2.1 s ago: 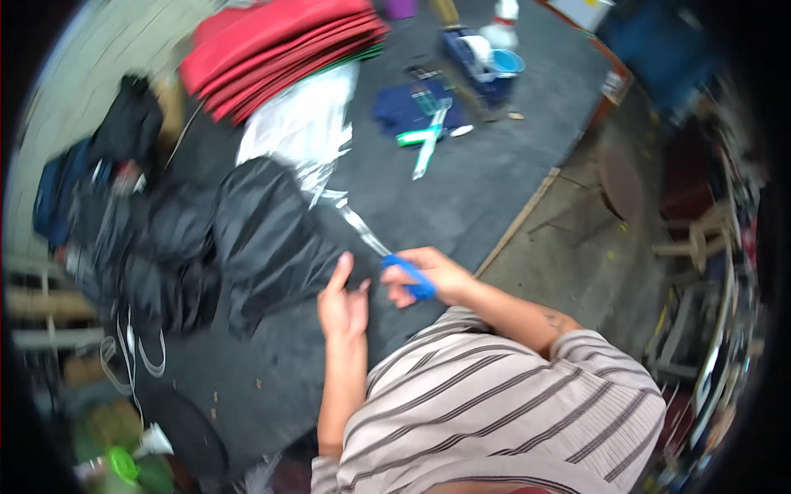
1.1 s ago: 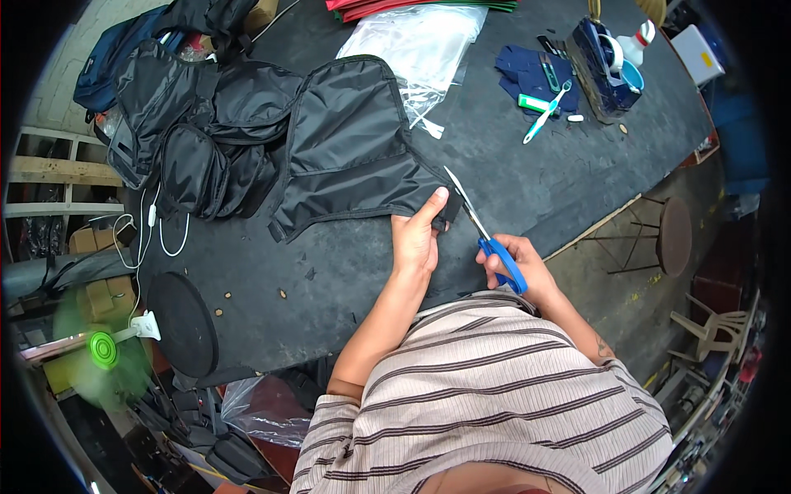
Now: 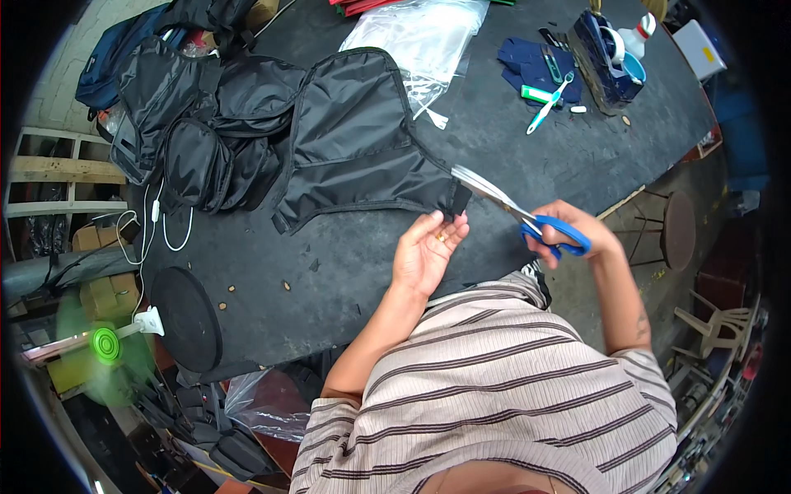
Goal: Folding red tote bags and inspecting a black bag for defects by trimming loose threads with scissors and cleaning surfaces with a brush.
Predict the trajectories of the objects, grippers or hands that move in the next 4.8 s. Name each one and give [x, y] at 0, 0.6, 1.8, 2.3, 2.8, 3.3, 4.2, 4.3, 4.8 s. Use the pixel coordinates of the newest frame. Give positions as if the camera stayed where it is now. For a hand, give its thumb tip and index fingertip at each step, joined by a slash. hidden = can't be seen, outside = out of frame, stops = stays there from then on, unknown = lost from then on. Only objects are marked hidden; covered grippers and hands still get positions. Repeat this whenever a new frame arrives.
blue-handled scissors: [525, 217] [522, 211] [554, 211] [522, 202] [487, 209] stops
black Yamaha bag: [356, 141] [355, 147] [357, 138] [280, 128] [316, 115] [321, 119] [321, 123] stops
left hand: [437, 209]/[443, 212] [448, 222]/[453, 222] [304, 161]/[282, 161] [301, 150]/[313, 147] [410, 152]/[381, 150] [429, 152]/[416, 135] [438, 160]/[425, 143] stops
right hand: [536, 235]/[535, 247] [520, 230]/[550, 230] [559, 237]/[576, 227] [529, 213]/[526, 233] [494, 210]/[484, 238] [487, 209]/[474, 234] [484, 225]/[480, 236] [478, 228]/[478, 235] [472, 225]/[478, 235]

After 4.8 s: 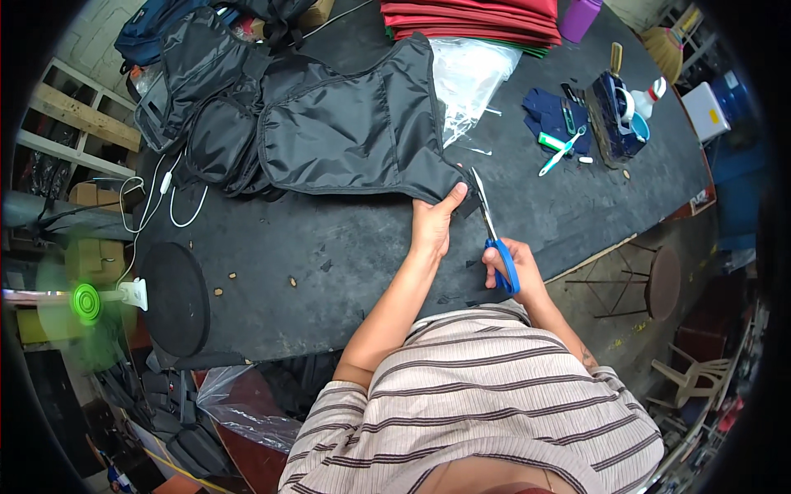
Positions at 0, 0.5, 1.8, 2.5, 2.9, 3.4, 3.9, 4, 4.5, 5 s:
blue-handled scissors: [494, 238] [518, 238] [500, 223] [516, 203] [606, 190] [592, 166] [600, 166] stops
black Yamaha bag: [355, 132] [355, 139] [352, 142] [355, 141] [353, 142] [376, 142] [377, 159] [379, 161] [440, 166] [452, 155]
green thread snips: [569, 117] [569, 117] [569, 117] [569, 117] [569, 117] [569, 117] [570, 107] [570, 105] [505, 141] [508, 155]
left hand: [464, 185]/[453, 168] [444, 213]/[438, 220] [435, 227]/[435, 230] [414, 233]/[417, 241] [322, 189]/[282, 184] [338, 77]/[343, 45] [462, 163]/[458, 134] [458, 169]/[452, 140] [439, 139]/[450, 136] [454, 107]/[461, 98]
right hand: [483, 249]/[484, 260] [527, 242]/[519, 266] [499, 229]/[519, 243] [513, 220]/[525, 223] [589, 200]/[602, 206] [588, 164]/[602, 167] [557, 120]/[567, 108] [567, 113]/[573, 106] [490, 157]/[491, 143] [482, 172]/[472, 158]

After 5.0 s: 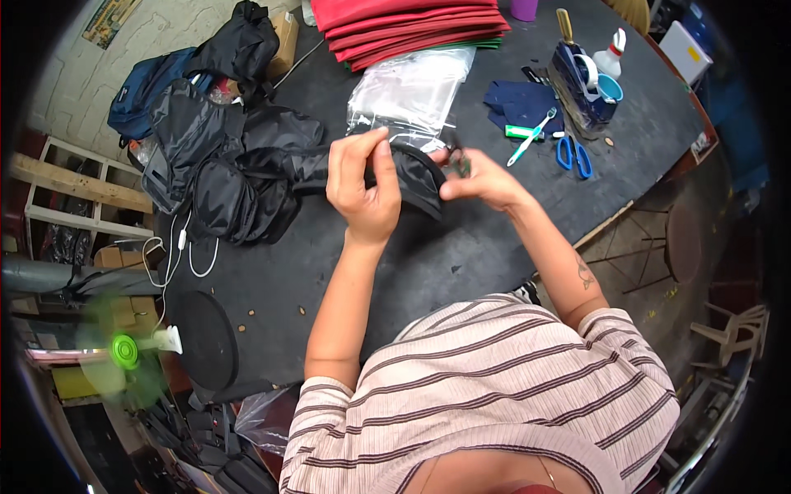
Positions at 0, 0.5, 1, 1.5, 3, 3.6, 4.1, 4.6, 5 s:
black Yamaha bag: [402, 175] [415, 199] [380, 139] [381, 142] [375, 142] [387, 164] [392, 175] stops
green thread snips: [459, 161] [495, 138] [491, 135] [480, 110] [440, 120] [467, 134] [475, 182] [469, 190] [469, 188]
left hand: [383, 136]/[385, 126] [466, 207]/[446, 177] [434, 199]/[447, 173] [430, 129]/[428, 118] [426, 134]/[419, 115] [448, 174]/[447, 164] [458, 195]/[456, 203] stops
right hand: [441, 182]/[433, 170] [473, 135]/[471, 141] [468, 139]/[467, 109] [450, 117]/[470, 97] [441, 127]/[449, 112] [458, 140]/[467, 143] [473, 190]/[484, 176] [476, 200]/[483, 187] [479, 201]/[485, 190]

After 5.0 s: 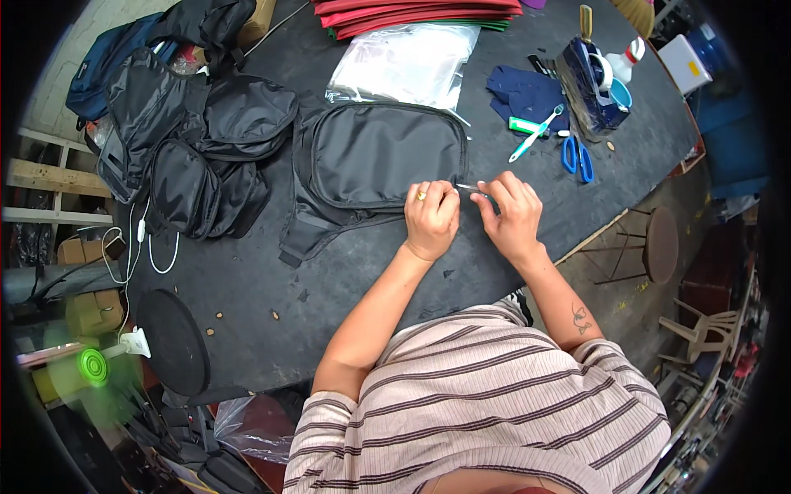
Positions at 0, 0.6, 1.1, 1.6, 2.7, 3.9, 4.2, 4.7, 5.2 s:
black Yamaha bag: [381, 162] [384, 169] [378, 148] [387, 116] [408, 133] [429, 155] [429, 156] [413, 129] [406, 163]
green thread snips: [475, 189] [481, 166] [470, 126] [476, 86] [539, 130] [555, 178] stops
left hand: [454, 194]/[452, 199] [295, 162]/[287, 157] [329, 127]/[340, 122] [299, 95]/[343, 103] [299, 202]/[294, 201] [307, 80]/[312, 65] [319, 90]/[329, 75] [322, 98]/[292, 77] [337, 62]/[338, 90]
right hand: [477, 199]/[486, 188] [472, 178]/[472, 163] [429, 144]/[440, 128] [438, 106]/[435, 86] [517, 132]/[530, 111] [408, 136]/[387, 120] [391, 132]/[365, 106] [369, 104]/[353, 87] [358, 130]/[363, 125]

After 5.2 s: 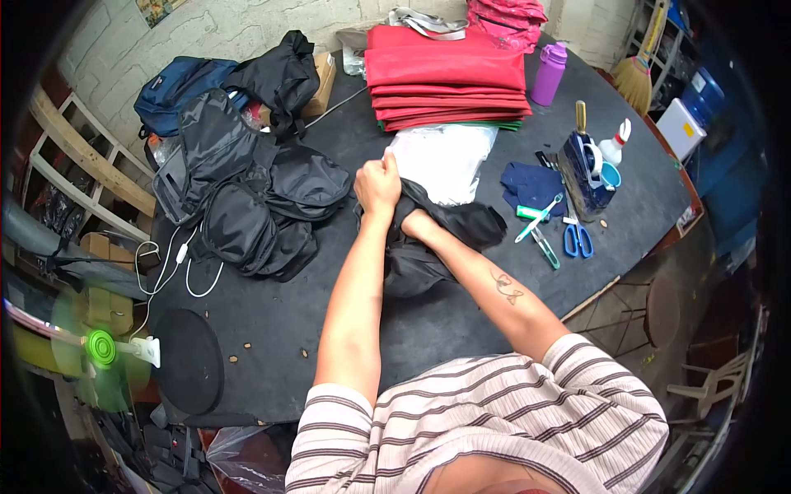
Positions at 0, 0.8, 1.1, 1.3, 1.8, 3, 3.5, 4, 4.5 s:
black Yamaha bag: [433, 241] [456, 276] [444, 261] [456, 276] [428, 235] [368, 238] [386, 252] [386, 249] [417, 285]
left hand: [388, 151]/[385, 174] [397, 253]/[417, 245] [432, 269]/[432, 240] [456, 249]/[447, 216] [424, 228]/[419, 205] [356, 222]/[377, 214] [361, 247]/[383, 246] [361, 230]/[384, 232] [364, 209]/[359, 199]
right hand: [397, 210]/[400, 206] [510, 179]/[453, 188] [442, 188]/[435, 201] [398, 198]/[394, 204] [411, 229]/[402, 233] [438, 251]/[449, 249] [452, 165]/[443, 187] [468, 174]/[450, 186] [501, 264]/[504, 268]

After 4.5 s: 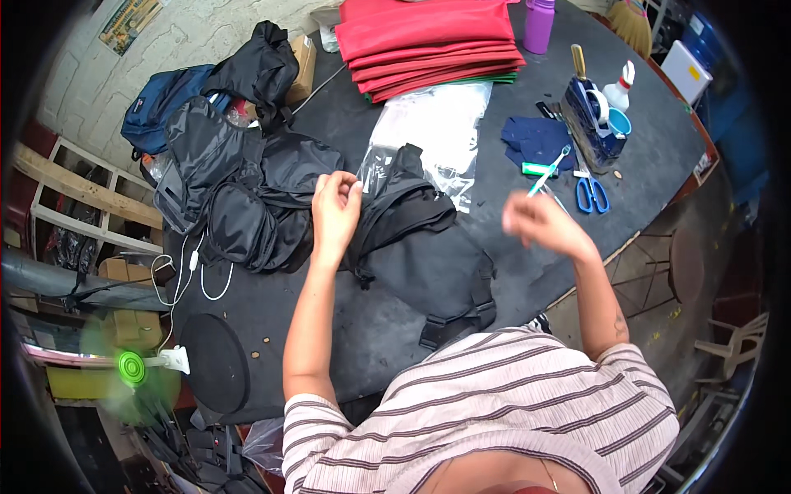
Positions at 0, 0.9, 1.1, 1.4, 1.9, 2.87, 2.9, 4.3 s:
black Yamaha bag: [423, 259] [436, 269] [429, 254] [352, 117] [439, 135] [422, 144] [422, 145] [406, 100]
left hand: [357, 189]/[351, 178] [374, 207]/[377, 204] [348, 165]/[366, 169] [396, 76]/[396, 97] [438, 65]/[429, 87] [395, 71]/[381, 101] [397, 74]/[382, 102] [395, 159]/[392, 156]
right hand: [507, 229]/[512, 233] [400, 173]/[397, 181] [409, 136]/[407, 144] [402, 132]/[422, 116] [474, 238]/[479, 247] [474, 147]/[433, 171] [463, 145]/[434, 176] [476, 166]/[454, 123]

